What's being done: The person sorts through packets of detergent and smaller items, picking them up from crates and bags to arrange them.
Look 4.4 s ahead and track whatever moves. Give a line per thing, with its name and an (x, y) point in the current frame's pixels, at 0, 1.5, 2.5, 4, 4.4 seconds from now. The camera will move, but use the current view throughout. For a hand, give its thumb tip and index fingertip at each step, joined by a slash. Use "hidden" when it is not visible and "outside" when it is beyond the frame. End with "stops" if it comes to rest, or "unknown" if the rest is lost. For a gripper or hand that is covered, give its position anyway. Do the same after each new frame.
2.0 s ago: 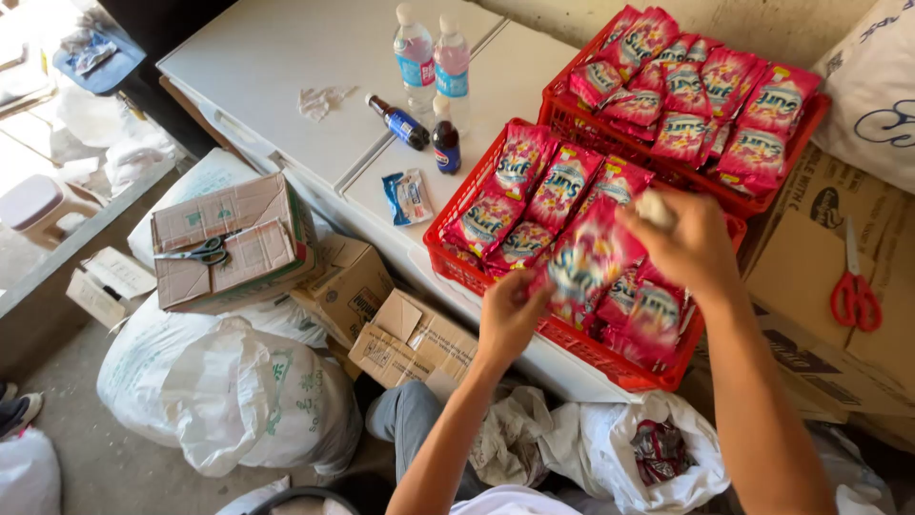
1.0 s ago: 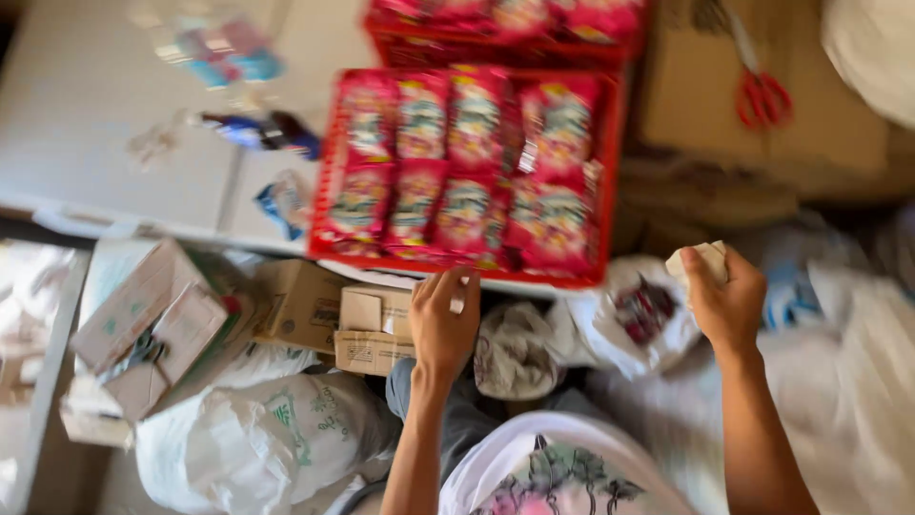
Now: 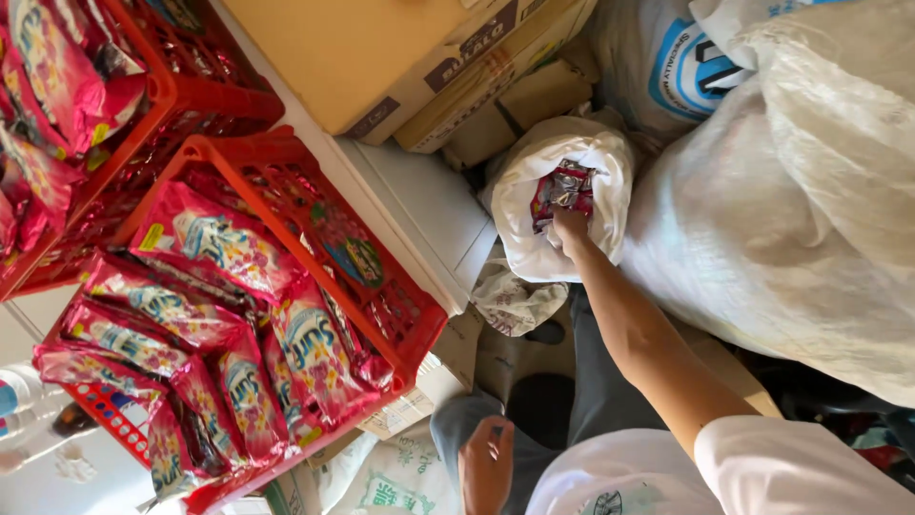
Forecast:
pink Surf twin sachet strip: hidden (592, 314) (441, 460) (453, 431) (452, 425)
small off-white wiping cloth: hidden hidden (545, 439) outside outside
left hand: (509, 430)/(509, 428) (578, 349)/(578, 357) (372, 468)/(430, 390) (390, 450)/(428, 364) (411, 452)/(450, 389)
right hand: (557, 207)/(556, 216) (623, 260)/(615, 251) (520, 451)/(521, 443) outside outside

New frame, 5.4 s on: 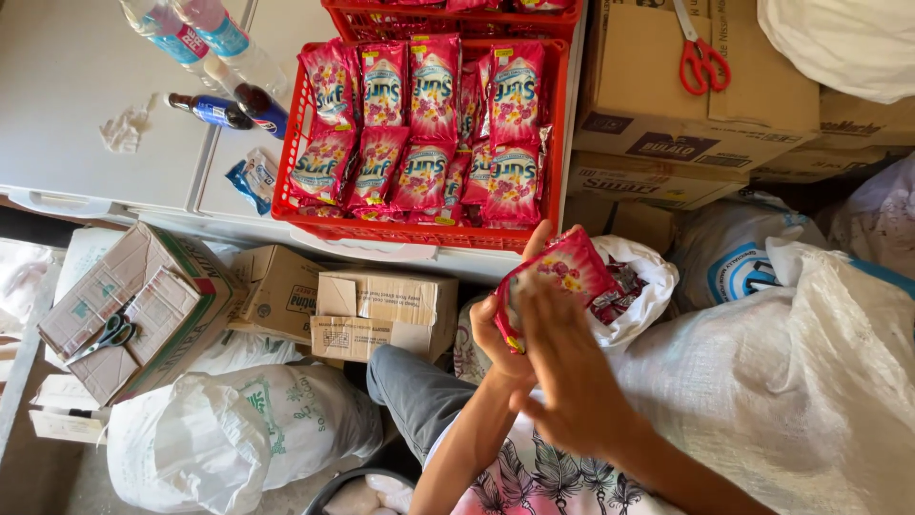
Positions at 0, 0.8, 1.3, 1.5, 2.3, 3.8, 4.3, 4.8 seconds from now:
pink Surf twin sachet strip: (555, 283) (562, 282) (545, 290) (576, 266) (576, 303) (572, 302) (560, 293) (560, 291)
small off-white wiping cloth: (523, 290) (512, 296) (575, 255) (583, 254) (624, 249) (564, 237) (565, 250) (559, 258)
left hand: (501, 297)/(556, 223) (489, 279)/(550, 225) (463, 278)/(544, 228) (527, 305)/(541, 216) (519, 262)/(594, 261) (553, 275)/(589, 268) (530, 259)/(582, 248) (534, 247)/(577, 262)
right hand: (513, 397)/(520, 293) (509, 424)/(502, 307) (574, 311)/(570, 263) (603, 279)/(595, 267) (625, 283)/(618, 249) (548, 322)/(558, 244) (548, 352)/(558, 257) (526, 363)/(544, 267)

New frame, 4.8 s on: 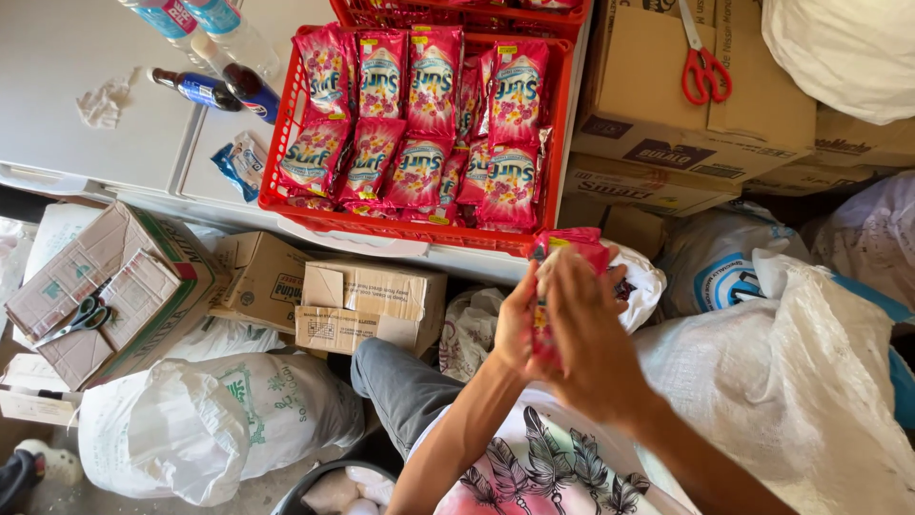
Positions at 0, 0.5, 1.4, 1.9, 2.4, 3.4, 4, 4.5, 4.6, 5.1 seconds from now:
pink Surf twin sachet strip: (558, 293) (558, 278) (575, 275) (556, 292) (625, 338) outside outside outside outside outside
small off-white wiping cloth: (559, 262) (566, 295) (705, 130) (588, 173) (736, 221) outside outside outside outside outside
left hand: (532, 248)/(575, 265) (492, 257)/(580, 242) (572, 200)/(624, 167) (550, 225)/(587, 190) (656, 249)/(712, 242) (728, 476)/(742, 500) (710, 479)/(723, 492) outside outside (749, 514)/(765, 504)
right hand: (523, 368)/(543, 270) (597, 325)/(579, 299) (704, 118)/(708, 93) (555, 284)/(567, 180) (661, 314)/(709, 223) outside outside outside outside outside

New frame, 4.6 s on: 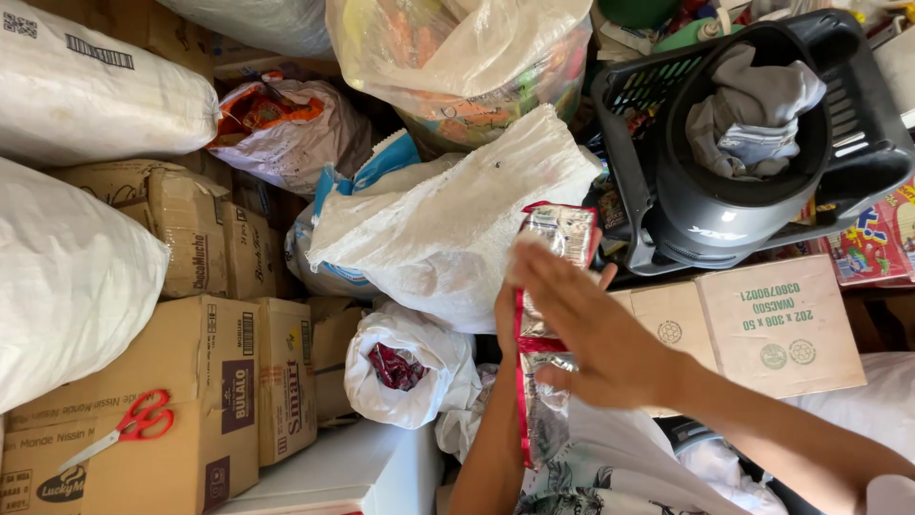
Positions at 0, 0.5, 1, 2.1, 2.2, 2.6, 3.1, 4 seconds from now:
pink Surf twin sachet strip: (548, 340) (536, 341) (478, 351) (368, 426) (365, 430) (335, 457) (331, 472) (334, 474)
small off-white wiping cloth: (522, 255) (482, 260) (374, 367) hidden hidden (428, 475) outside outside
left hand: (535, 292)/(531, 263) (516, 290)/(507, 263) (425, 309)/(415, 286) (321, 428)/(335, 390) (313, 445)/(333, 393) outside/(285, 450) outside/(296, 464) outside/(289, 475)
right hand: (534, 367)/(514, 265) (510, 379)/(479, 277) (452, 466)/(382, 368) (351, 425)/(355, 423) (355, 438)/(359, 433) (438, 475)/(414, 475) outside outside

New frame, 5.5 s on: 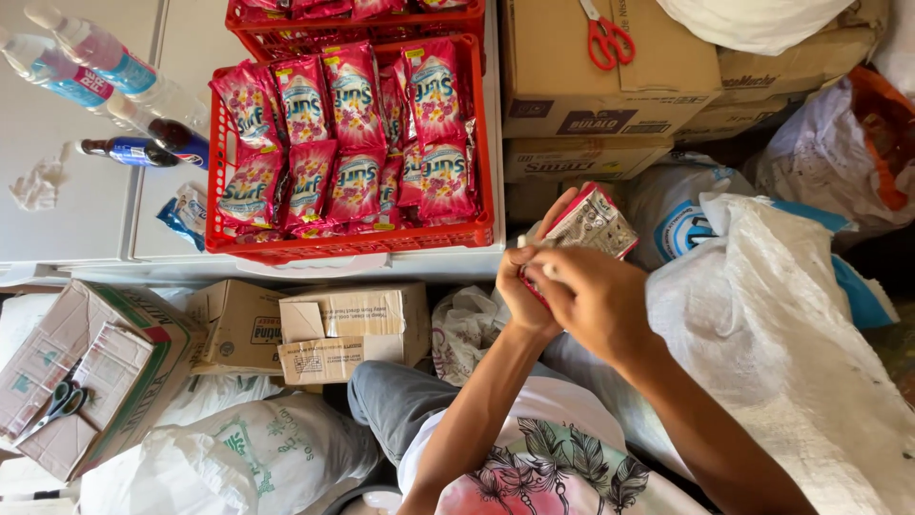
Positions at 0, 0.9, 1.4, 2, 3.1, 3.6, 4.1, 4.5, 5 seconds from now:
pink Surf twin sachet strip: (583, 237) (587, 246) (562, 265) (528, 264) (487, 310) (509, 292) (486, 280) (456, 232) (545, 152)
small off-white wiping cloth: (545, 266) (539, 276) (574, 257) (606, 298) (497, 292) hidden hidden hidden (514, 23)
left hand: (529, 249)/(562, 196) (521, 256)/(560, 193) (509, 273)/(562, 202) (445, 258)/(524, 200) (481, 318)/(490, 290) (526, 337)/(514, 282) (469, 334)/(445, 299) (436, 314)/(443, 310) (486, 264)/(486, 261)
right hand: (533, 263)/(532, 266) (538, 277)/(532, 277) (570, 257)/(568, 265) (593, 282)/(591, 278) (498, 285)/(492, 279) (535, 255)/(502, 265) (498, 235)/(486, 231) (461, 166)/(444, 152) outside

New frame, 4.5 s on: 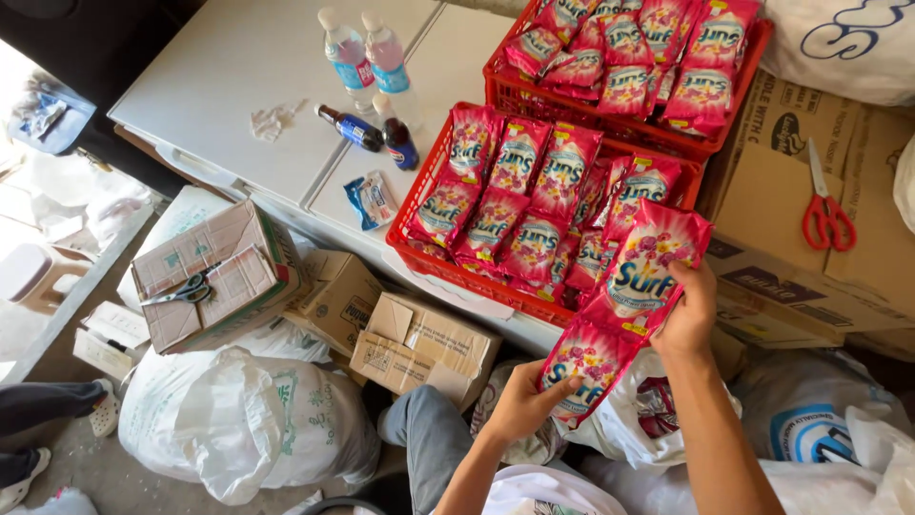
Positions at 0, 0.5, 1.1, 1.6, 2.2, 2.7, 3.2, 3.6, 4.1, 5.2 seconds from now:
pink Surf twin sachet strip: (622, 318) (770, 298) (640, 234) (634, 240) (616, 218) stops
small off-white wiping cloth: hidden (821, 183) (744, 195) (704, 202) outside (663, 424) hidden hidden hidden hidden
left hand: (577, 384)/(580, 382) (677, 376)/(669, 370) (613, 310)/(595, 301) (602, 312)/(579, 294) (649, 360)/(633, 363) (632, 431)/(613, 423) (595, 425)/(584, 424) (590, 428)/(578, 427) (612, 433)/(600, 427) (538, 452)/(530, 446)
right hand: (678, 270)/(666, 250) outside (682, 133)/(682, 156) (718, 168)/(719, 182) outside (662, 408)/(665, 439) (587, 389)/(587, 389) (593, 391)/(599, 373) (625, 368)/(623, 369) (597, 358)/(598, 358)

